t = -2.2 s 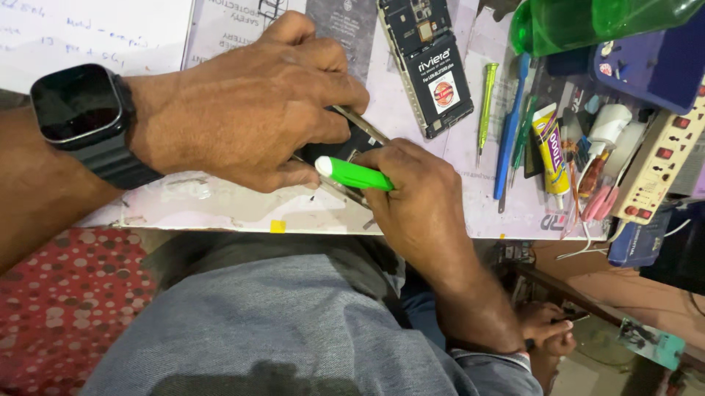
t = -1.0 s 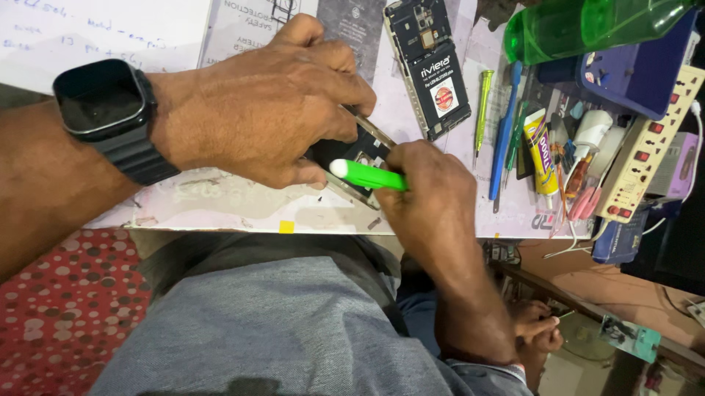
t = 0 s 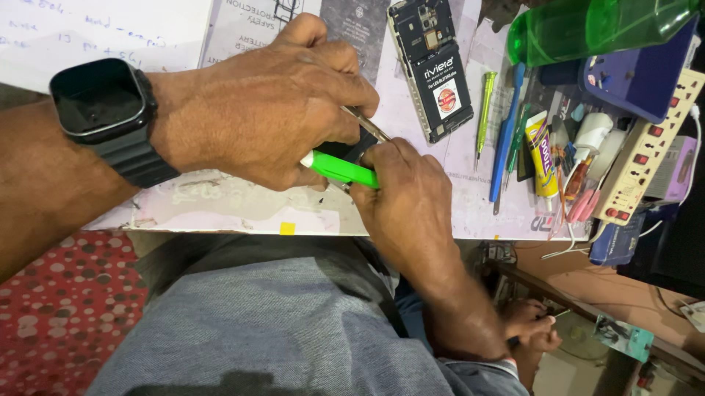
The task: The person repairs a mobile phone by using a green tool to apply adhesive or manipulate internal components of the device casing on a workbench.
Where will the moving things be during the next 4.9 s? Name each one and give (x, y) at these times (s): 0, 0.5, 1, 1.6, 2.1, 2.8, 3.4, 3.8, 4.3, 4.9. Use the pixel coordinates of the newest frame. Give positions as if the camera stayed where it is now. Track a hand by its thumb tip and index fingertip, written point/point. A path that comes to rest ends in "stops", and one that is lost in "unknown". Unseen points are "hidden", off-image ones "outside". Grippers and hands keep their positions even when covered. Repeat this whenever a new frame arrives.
green utility knife: (355, 173) (412, 177) (501, 237) (436, 241) (408, 241) (405, 234) (403, 227) (405, 222) (421, 212) (429, 210)
gold phone back casing: (339, 148) (342, 157) (347, 157) (337, 159) (337, 159) (346, 156) (345, 160) (344, 157) (343, 163) (343, 167)
left hand: (324, 189)/(347, 147) (317, 189)/(345, 147) (315, 193)/(376, 123) (332, 139)/(356, 113) (328, 141)/(357, 110) (326, 144)/(365, 111) (326, 143)/(366, 115) (328, 141)/(363, 113) (329, 144)/(360, 118) (331, 149)/(363, 119)
right hand: (360, 182)/(368, 164) (399, 177)/(406, 165) (473, 222)/(454, 194) (402, 221)/(421, 215) (382, 215)/(401, 208) (380, 209)/(401, 207) (375, 205)/(397, 199) (380, 198)/(397, 193) (397, 195)/(411, 185) (406, 193)/(422, 182)

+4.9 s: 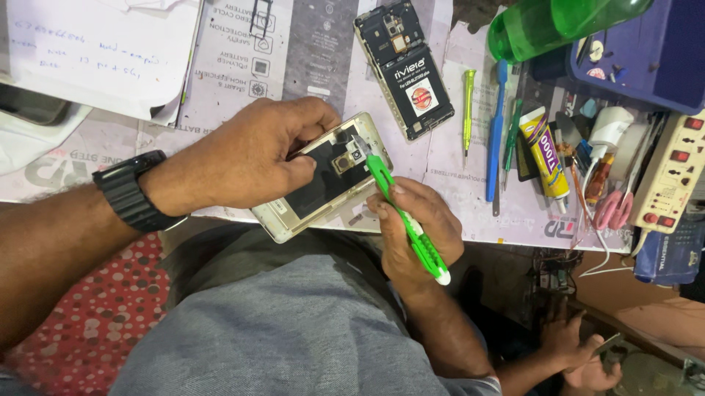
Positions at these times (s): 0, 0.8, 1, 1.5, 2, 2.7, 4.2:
green utility knife: (405, 217) (425, 188) (387, 177) (384, 176) (454, 224) (395, 225) (396, 214)
gold phone back casing: (322, 178) (320, 183) (320, 183) (319, 186) (330, 178) (331, 163) (328, 167)
left hand: (308, 162)/(338, 134) (309, 166)/(337, 138) (309, 167)/(330, 144) (310, 168)/(331, 143) (319, 164)/(340, 143) (324, 181)/(330, 132) (325, 216)/(330, 128)
right hand: (384, 201)/(395, 189) (386, 166)/(401, 159) (351, 158)/(367, 152) (357, 153)/(360, 154) (436, 206)/(445, 178) (373, 198)/(380, 186) (366, 198)/(372, 181)

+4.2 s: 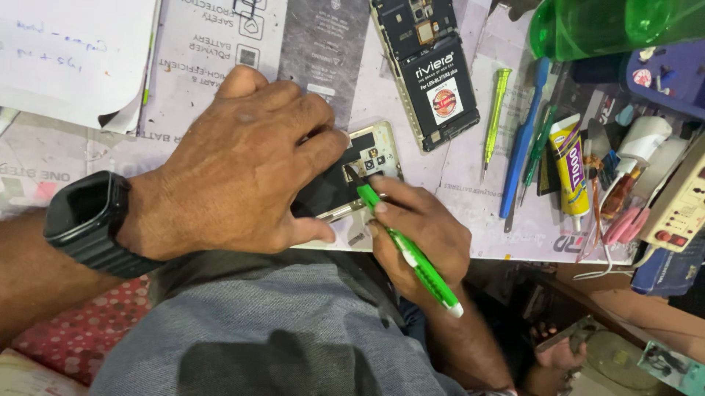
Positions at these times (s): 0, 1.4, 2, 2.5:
green utility knife: (405, 245) (430, 238) stops
gold phone back casing: (331, 183) (317, 190) stops
left hand: (324, 237)/(335, 137) (286, 198)/(357, 139) stops
right hand: (371, 219)/(381, 206) (389, 222)/(396, 213) stops

